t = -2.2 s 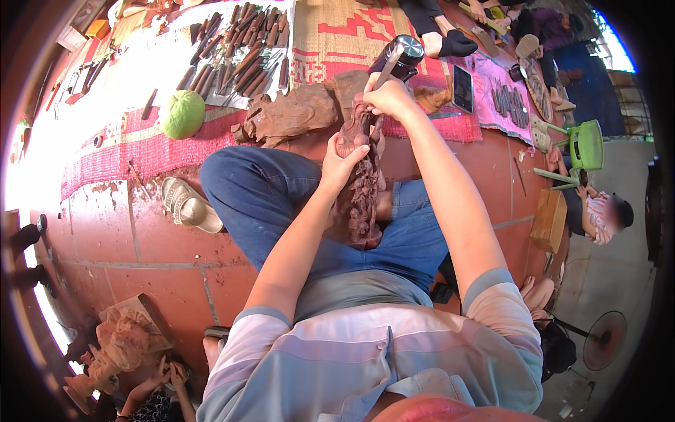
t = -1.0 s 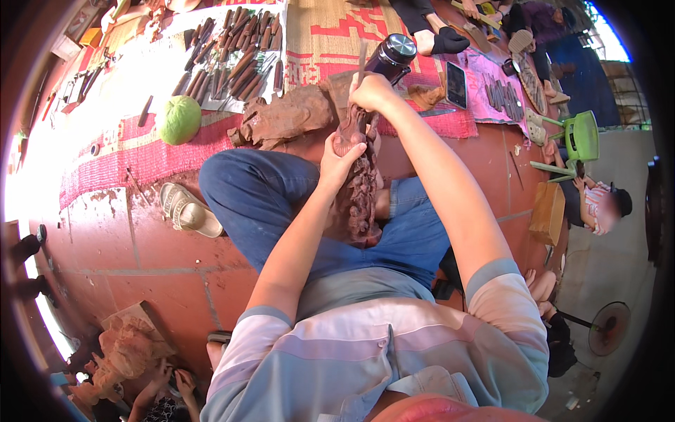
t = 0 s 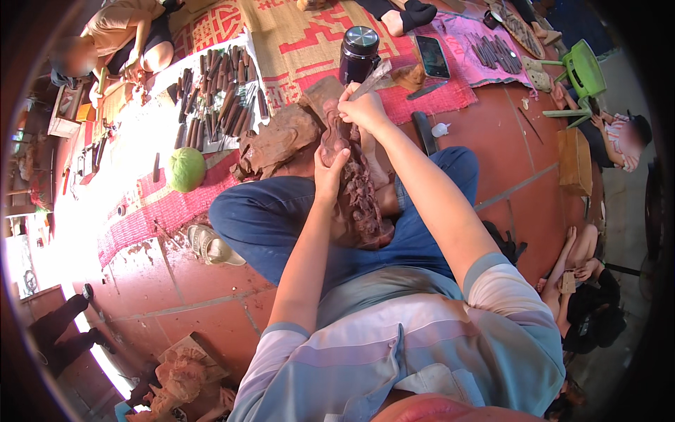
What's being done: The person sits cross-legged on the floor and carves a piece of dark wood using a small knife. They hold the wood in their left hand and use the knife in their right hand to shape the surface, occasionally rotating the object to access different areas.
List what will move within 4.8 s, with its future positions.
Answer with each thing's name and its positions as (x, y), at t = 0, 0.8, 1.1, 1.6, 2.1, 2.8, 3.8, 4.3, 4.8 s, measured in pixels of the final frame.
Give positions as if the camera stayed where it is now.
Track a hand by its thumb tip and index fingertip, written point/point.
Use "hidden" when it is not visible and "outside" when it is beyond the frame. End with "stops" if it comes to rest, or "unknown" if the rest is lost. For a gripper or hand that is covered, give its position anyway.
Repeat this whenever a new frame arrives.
dark wooden carved statue: (355, 181) (357, 181) (358, 180) (357, 180) (355, 181) (349, 179) stops
small flat metal carving knife: (366, 84) (361, 87) (365, 89) (371, 90) (378, 101) (379, 108) (377, 109) (368, 105) (380, 103)
right hand: (336, 106)/(340, 103) (335, 107)/(339, 105) (336, 102)/(341, 99) (340, 103)/(346, 100) (341, 105)/(350, 104) (342, 106)/(353, 106) (341, 106)/(347, 106) (336, 107)/(341, 108) (343, 103)/(348, 102)

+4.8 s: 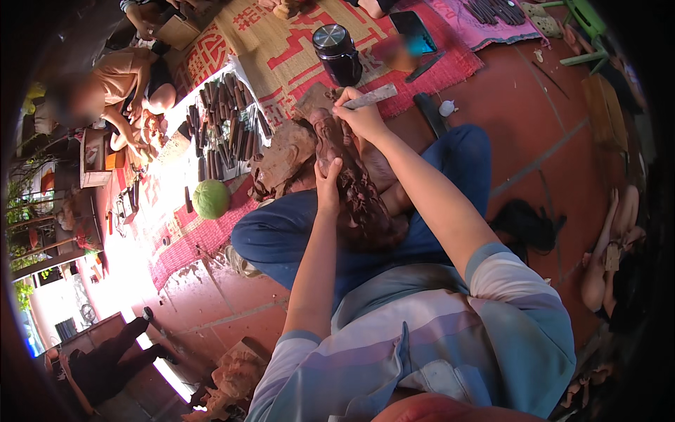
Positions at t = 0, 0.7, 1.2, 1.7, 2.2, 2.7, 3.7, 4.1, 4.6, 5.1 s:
small flat metal carving knife: (366, 99) (328, 88) (318, 107) (356, 101) (348, 113) (360, 103) (353, 99) (356, 97) (338, 116) (353, 107)
right hand: (327, 110)/(333, 107) (315, 113)/(315, 107) (312, 119)/(312, 113) (326, 109)/(332, 108) (323, 116)/(328, 114) (328, 113)/(333, 111) (323, 117)/(328, 112) (325, 111)/(331, 108) (320, 122)/(323, 119) (324, 117)/(326, 115)

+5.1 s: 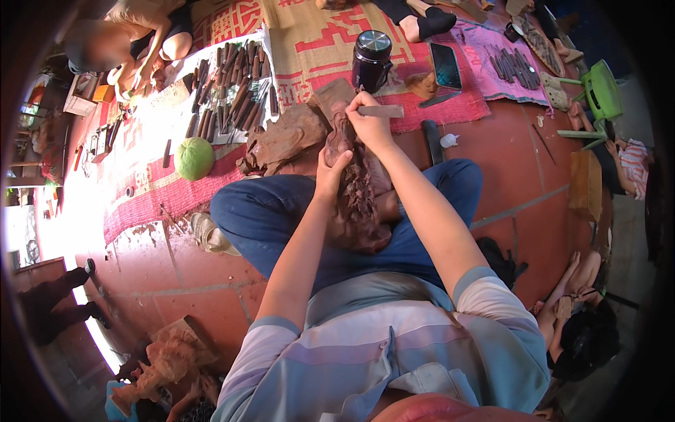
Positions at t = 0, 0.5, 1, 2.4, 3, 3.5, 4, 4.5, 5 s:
small flat metal carving knife: (376, 111) (369, 105) (389, 107) (372, 120) (371, 127) (371, 125) (379, 109) (385, 111) (380, 111)

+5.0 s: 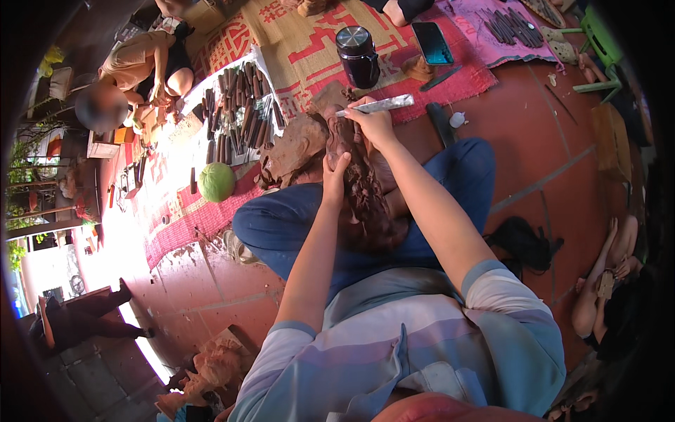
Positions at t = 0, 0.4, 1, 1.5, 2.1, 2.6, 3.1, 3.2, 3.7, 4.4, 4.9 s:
small flat metal carving knife: (376, 107) (390, 107) (397, 100) (385, 99) (386, 94) (395, 95) (389, 96) (391, 96) (393, 94) (388, 97) (395, 93)
right hand: (349, 111)/(354, 109) (360, 110)/(364, 105) (368, 103)/(368, 101) (361, 104)/(361, 102) (361, 101)/(361, 100) (366, 99)/(365, 99) stops

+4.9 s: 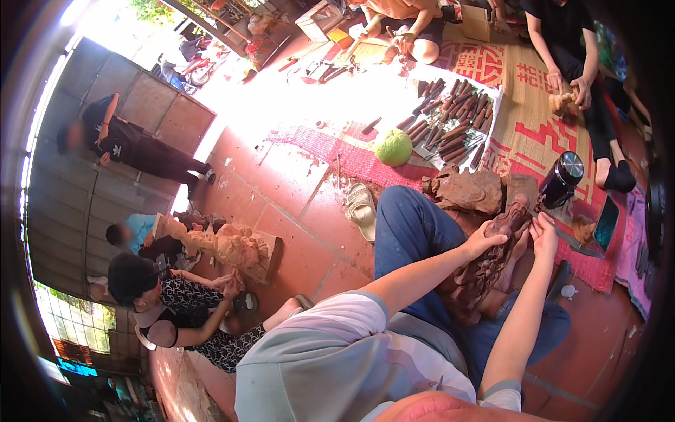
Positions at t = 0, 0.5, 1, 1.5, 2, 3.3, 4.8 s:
small flat metal carving knife: (558, 230) (549, 224) (550, 228) (549, 235) (541, 226) (547, 231) (541, 223)
right hand: (541, 213)/(540, 210) (536, 211)/(535, 207) (532, 209)/(532, 208) (531, 212)/(534, 213) (526, 210)/(528, 210) (531, 208)/(534, 208) (526, 205)/(527, 205)

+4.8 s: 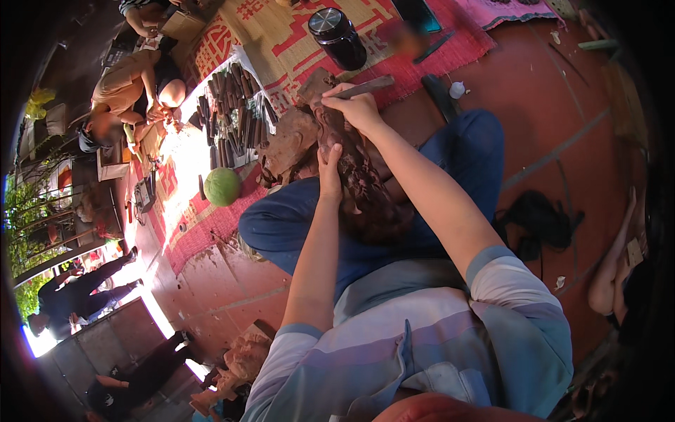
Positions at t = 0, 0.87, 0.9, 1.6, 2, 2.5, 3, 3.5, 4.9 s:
dark wooden carved statue: (354, 171) (363, 160) (364, 156) (359, 167) (358, 160) (353, 166) (353, 165) (356, 163) (354, 175)
small flat metal carving knife: (359, 90) (423, 97) (429, 97) (422, 94) (424, 100) (410, 104) (411, 104) (412, 102) (373, 105)
left hand: (337, 147)/(330, 141) (346, 140)/(338, 134) (348, 138)/(340, 133) (363, 150)/(323, 134) (359, 139)/(325, 125) (349, 150)/(324, 140) (350, 147)/(326, 137) (345, 154)/(320, 143) (339, 156)/(324, 149)
right hand: (330, 99)/(332, 95) (388, 95)/(386, 91) (396, 95)/(393, 90) (396, 94)/(398, 94) (394, 93)/(395, 97) (387, 97)/(387, 98) (387, 99)/(383, 100) (391, 97)/(382, 96) (339, 112)/(343, 109)

